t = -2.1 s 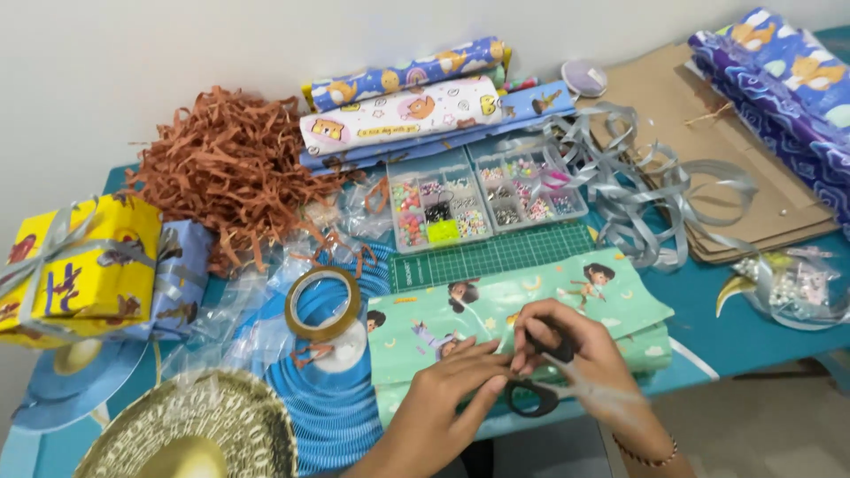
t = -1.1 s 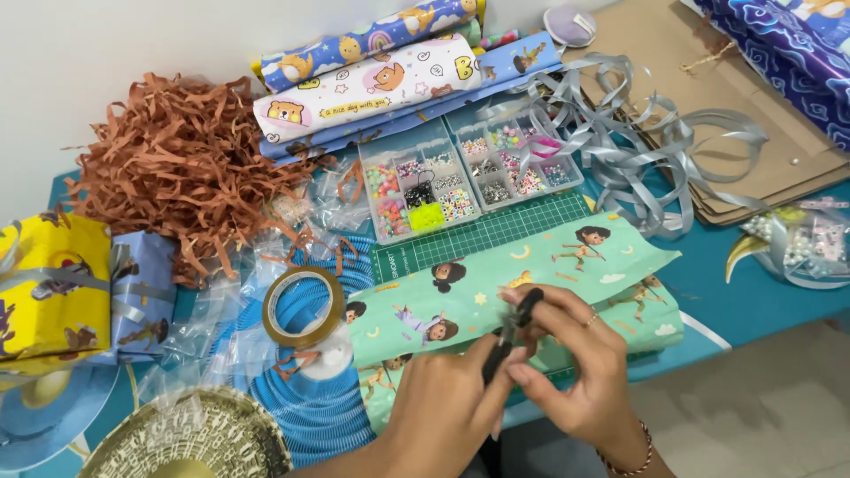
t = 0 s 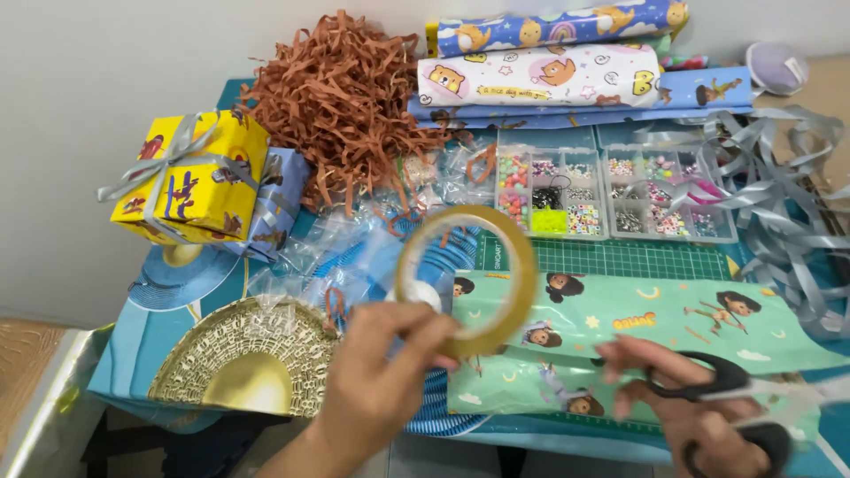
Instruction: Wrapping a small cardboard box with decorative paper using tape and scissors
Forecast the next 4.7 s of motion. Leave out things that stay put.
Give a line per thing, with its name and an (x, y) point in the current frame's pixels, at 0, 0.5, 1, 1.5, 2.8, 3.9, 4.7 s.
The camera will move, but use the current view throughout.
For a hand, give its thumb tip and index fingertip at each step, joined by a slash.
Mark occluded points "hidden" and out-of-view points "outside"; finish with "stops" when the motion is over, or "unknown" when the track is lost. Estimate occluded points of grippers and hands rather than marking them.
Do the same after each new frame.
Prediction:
black-handled scissors: (746, 396) outside outside outside outside outside outside
roll of yellowish clear tape: (465, 280) (636, 413) (640, 404) (626, 395) (676, 392) (674, 404) (669, 394)
left hand: (444, 344)/(448, 322) (558, 465)/(572, 454) (664, 472)/(607, 442) (594, 430)/(593, 424) (706, 345)/(639, 329) (684, 394)/(662, 384) (799, 362)/(815, 275)
right hand: (708, 414)/(630, 344) (704, 452)/(707, 425) (698, 464)/(685, 448) (659, 444)/(672, 434) (696, 442)/(726, 439) (690, 463)/(730, 464) outside/(723, 446)

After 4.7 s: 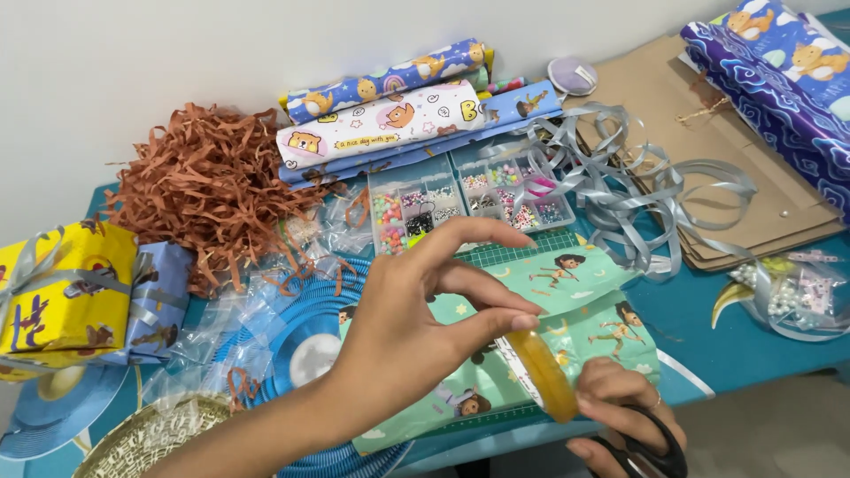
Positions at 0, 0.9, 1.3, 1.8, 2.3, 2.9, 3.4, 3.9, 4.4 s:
black-handled scissors: (644, 451) (595, 338) (591, 344) (464, 291) (315, 263) (309, 252) (515, 205) (705, 314) (705, 314)
roll of yellowish clear tape: (538, 372) (479, 400) (500, 388) (409, 341) (269, 304) (292, 282) (309, 286) stops
left hand: (539, 320)/(526, 251) (479, 340)/(518, 271) (491, 359)/(539, 295) (363, 318)/(366, 249) (228, 279)/(216, 231) (221, 226)/(209, 197) (319, 304)/(308, 323) outside/(465, 462) outside
right hand: (582, 436)/(586, 403) (590, 395)/(660, 343) (591, 388)/(690, 359) (494, 319)/(566, 285) (328, 285)/(367, 252) (324, 264)/(358, 250) (519, 183)/(545, 214) (730, 294)/(746, 295) outside

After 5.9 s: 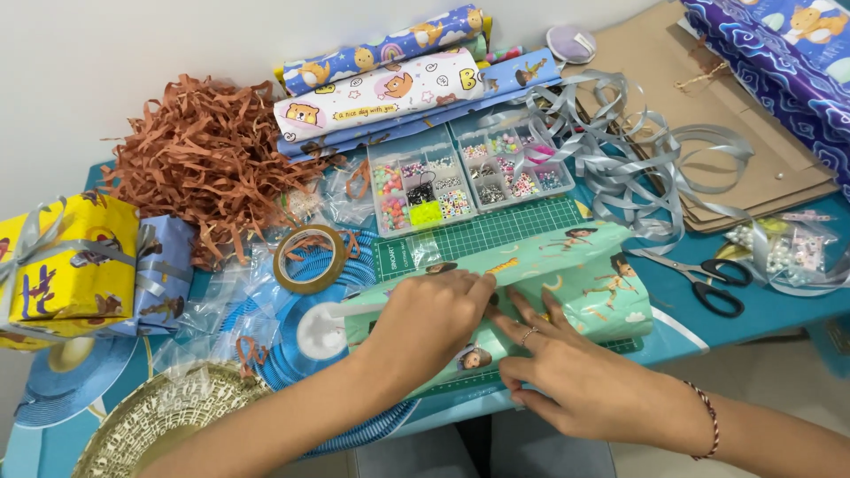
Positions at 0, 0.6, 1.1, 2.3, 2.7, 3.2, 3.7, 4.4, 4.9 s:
box in mint-green cartoon wrapping paper: (498, 299) (497, 309) (500, 316) stops
left hand: (470, 296)/(475, 297) (509, 378)/(490, 314) (477, 373)/(492, 328) (476, 364)/(497, 337) (473, 362)/(493, 333) (485, 359)/(491, 333) (485, 353)/(485, 338) (482, 355)/(481, 333) (471, 359)/(483, 336)
right hand: (514, 396)/(526, 400) (528, 397)/(534, 401) (532, 413)/(548, 409) (513, 327)/(513, 335) (521, 336)/(522, 346) (514, 345)/(519, 355) (515, 348)/(519, 361) stops

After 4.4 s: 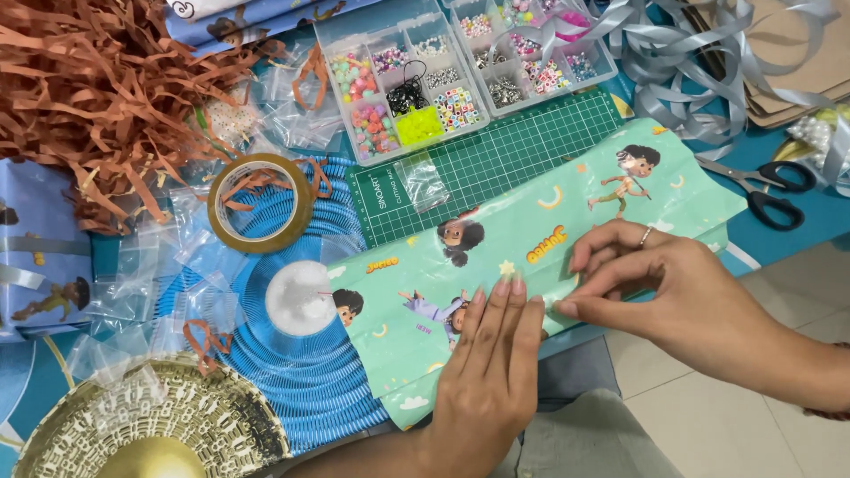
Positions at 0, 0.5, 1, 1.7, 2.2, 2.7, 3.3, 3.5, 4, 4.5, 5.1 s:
box in mint-green cartoon wrapping paper: (534, 266) (535, 265) (534, 267) (536, 263) (539, 262) (533, 264) (529, 250) (540, 263) (525, 266) (521, 261) (518, 257)
left hand: (544, 329)/(538, 298) (533, 338)/(540, 301) (537, 328)/(539, 308) (537, 335)/(540, 302) (538, 339)/(544, 302) (590, 347)/(550, 294) (492, 331)/(420, 249) (291, 335)/(273, 279) (375, 267)/(378, 239) (388, 245)/(400, 215) (366, 216)/(382, 191)
right hand: (566, 304)/(572, 322) (563, 304)/(567, 319) (577, 316)/(600, 321) (586, 385)/(555, 300) (590, 356)/(571, 287) (652, 310)/(615, 247) (599, 252)/(583, 167) (759, 160)/(736, 100) (657, 148)/(623, 143) (625, 167)/(609, 143) (629, 175)/(615, 148)

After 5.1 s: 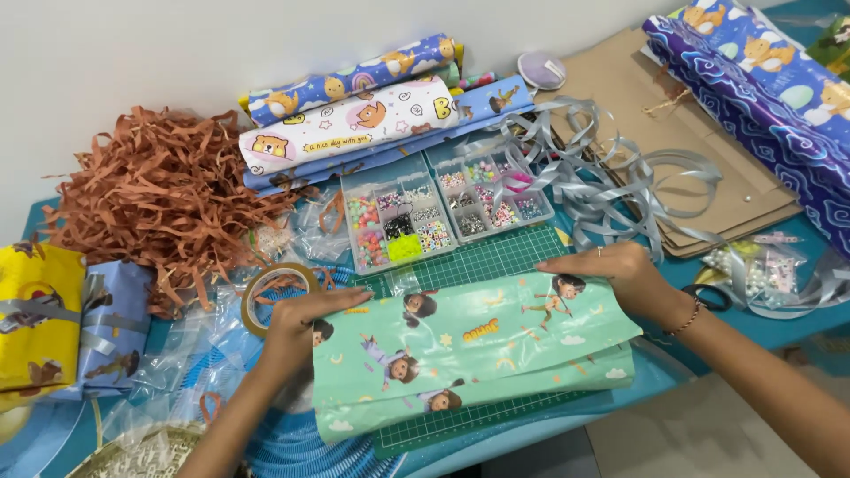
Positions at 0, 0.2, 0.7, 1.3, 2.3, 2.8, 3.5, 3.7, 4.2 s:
box in mint-green cartoon wrapping paper: (473, 352) (463, 345) (451, 366) (438, 417) (447, 329) (441, 326) (435, 302) (435, 299) (435, 293)
left hand: (351, 311)/(365, 293) (344, 285)/(359, 274) outside/(557, 454) outside/(397, 471) (417, 344)/(369, 295) (468, 430)/(432, 362) (446, 410)/(446, 367) (441, 396)/(446, 373) (434, 391)/(447, 365)
right hand: (565, 290)/(550, 269) (575, 302)/(560, 281) (568, 404)/(550, 371) (581, 433)/(540, 393) (505, 369)/(503, 299) (503, 424)/(488, 361) (487, 393)/(470, 369) (486, 381)/(468, 358) (480, 378)/(458, 348)

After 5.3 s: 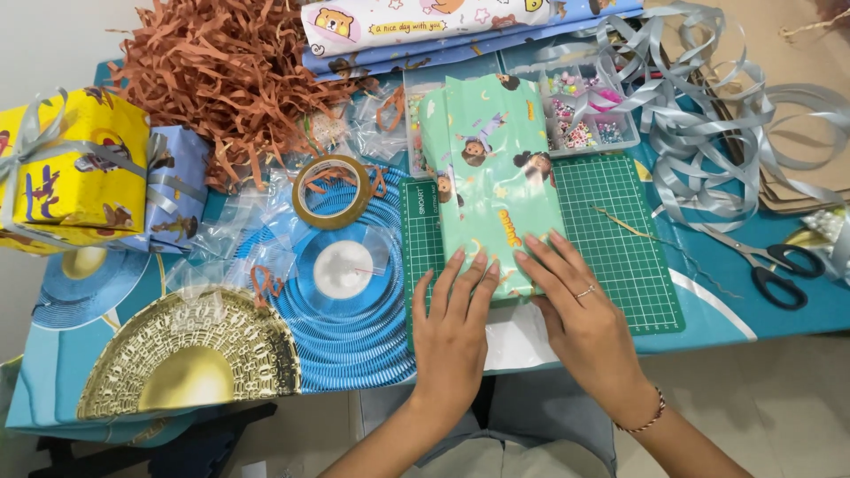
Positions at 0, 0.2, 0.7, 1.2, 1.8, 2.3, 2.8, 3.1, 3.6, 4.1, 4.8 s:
left hand: (475, 299)/(498, 270) (487, 288)/(496, 274) (483, 288)/(492, 277) (484, 282)/(489, 279) (483, 282)/(487, 282) (481, 281)/(489, 276) (493, 283)/(491, 276) (482, 280)/(488, 278) (479, 282)/(486, 279) (475, 297)/(489, 272) (465, 300)/(453, 304)
right hand: (539, 293)/(517, 258) (534, 300)/(517, 257) (552, 303)/(592, 300) (552, 299)/(591, 313) (554, 314)/(575, 341) (563, 298)/(584, 323) (561, 295)/(586, 317) (563, 317)/(589, 344) (558, 349)/(601, 372) (511, 334)/(518, 296) (490, 286)/(470, 264)

